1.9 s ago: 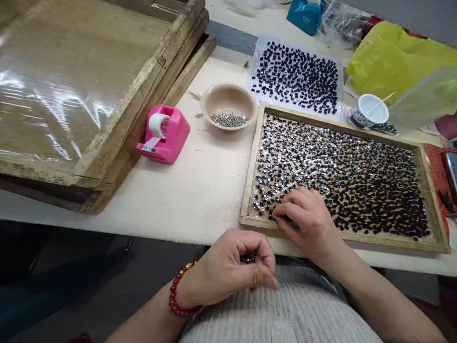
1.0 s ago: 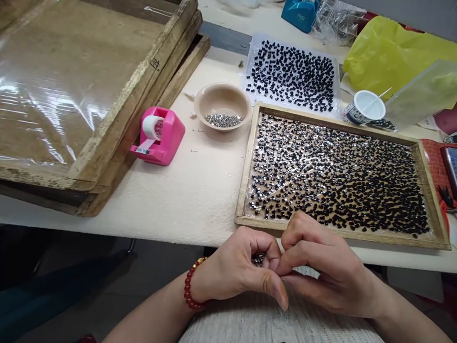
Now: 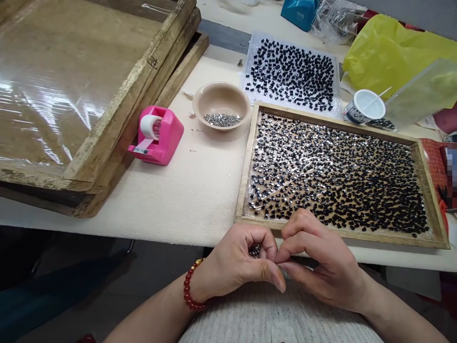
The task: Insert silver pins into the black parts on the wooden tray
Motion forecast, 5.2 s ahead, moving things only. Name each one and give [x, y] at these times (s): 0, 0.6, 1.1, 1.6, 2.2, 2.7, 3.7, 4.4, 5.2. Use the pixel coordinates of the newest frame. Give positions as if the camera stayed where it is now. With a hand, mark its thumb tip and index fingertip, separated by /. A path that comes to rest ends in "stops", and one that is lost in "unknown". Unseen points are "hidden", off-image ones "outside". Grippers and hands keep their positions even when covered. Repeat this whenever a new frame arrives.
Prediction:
bunch of silver pins: [255, 251] [253, 250] [254, 246] [253, 246] hidden hidden [268, 248] [279, 244] [276, 250]
left hand: [295, 286]/[267, 267] [293, 283]/[266, 266] [295, 280]/[268, 260] [293, 274]/[266, 259] [269, 238]/[282, 255] [280, 263]/[273, 281] [306, 265]/[290, 267] [308, 251]/[299, 257] [304, 260]/[293, 264]
right hand: [283, 262]/[279, 261] [285, 261]/[276, 251] [283, 259]/[281, 264] [282, 261]/[279, 262] [282, 215]/[280, 217] [276, 214]/[276, 218] [304, 257]/[291, 250] [313, 251]/[312, 256] [313, 266]/[305, 267]

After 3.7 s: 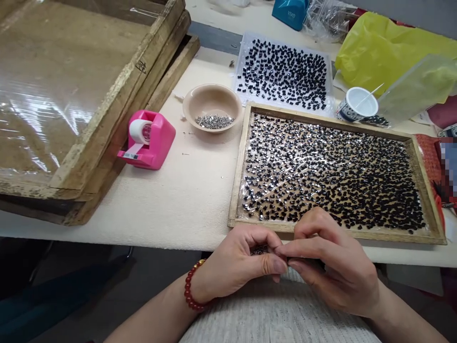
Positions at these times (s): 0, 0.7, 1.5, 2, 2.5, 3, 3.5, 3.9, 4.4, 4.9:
bunch of silver pins: [260, 251] [271, 246] [268, 253] [266, 256] [261, 258] [255, 252] [257, 249] stops
single silver pin: hidden hidden [290, 268] [286, 274] [283, 277] [285, 261] [287, 255] hidden hidden hidden
left hand: [297, 267]/[282, 270] [300, 253]/[292, 259] [296, 262]/[286, 267] [289, 262]/[283, 275] [285, 262]/[278, 276] [282, 255]/[277, 262] [286, 250]/[277, 260] [276, 240]/[265, 272] [283, 250]/[273, 266] [292, 261]/[279, 261]
right hand: [296, 259]/[282, 253] [306, 253]/[304, 258] [304, 269]/[297, 270] [282, 211]/[281, 216] [278, 212]/[276, 216] [285, 222]/[281, 220] [296, 246]/[296, 251] [285, 212]/[285, 216] [283, 212]/[285, 219] [291, 260]/[288, 258]

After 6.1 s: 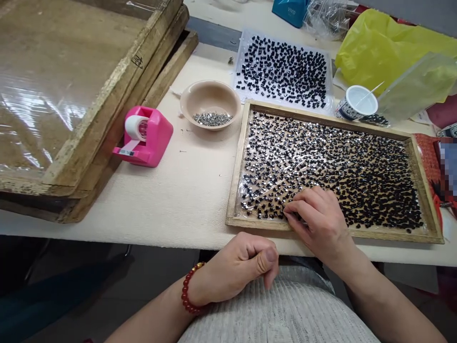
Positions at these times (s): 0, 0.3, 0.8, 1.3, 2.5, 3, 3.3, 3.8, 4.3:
bunch of silver pins: hidden hidden [276, 246] [275, 250] [266, 240] [268, 248] [268, 256] [261, 252] hidden
left hand: [283, 250]/[267, 290] [281, 248]/[271, 279] [271, 221]/[281, 244] [276, 222]/[299, 227] [289, 237]/[285, 247] [296, 257]/[283, 247] [300, 275]/[282, 255] [269, 238]/[274, 244] [269, 249]/[266, 267]
right hand: [288, 210]/[287, 213] [290, 213]/[289, 212] [280, 274]/[269, 260] [291, 247]/[283, 254] [300, 252]/[296, 252] [300, 258]/[290, 257] [296, 272]/[294, 274] [290, 217]/[288, 221] [286, 215]/[286, 221]

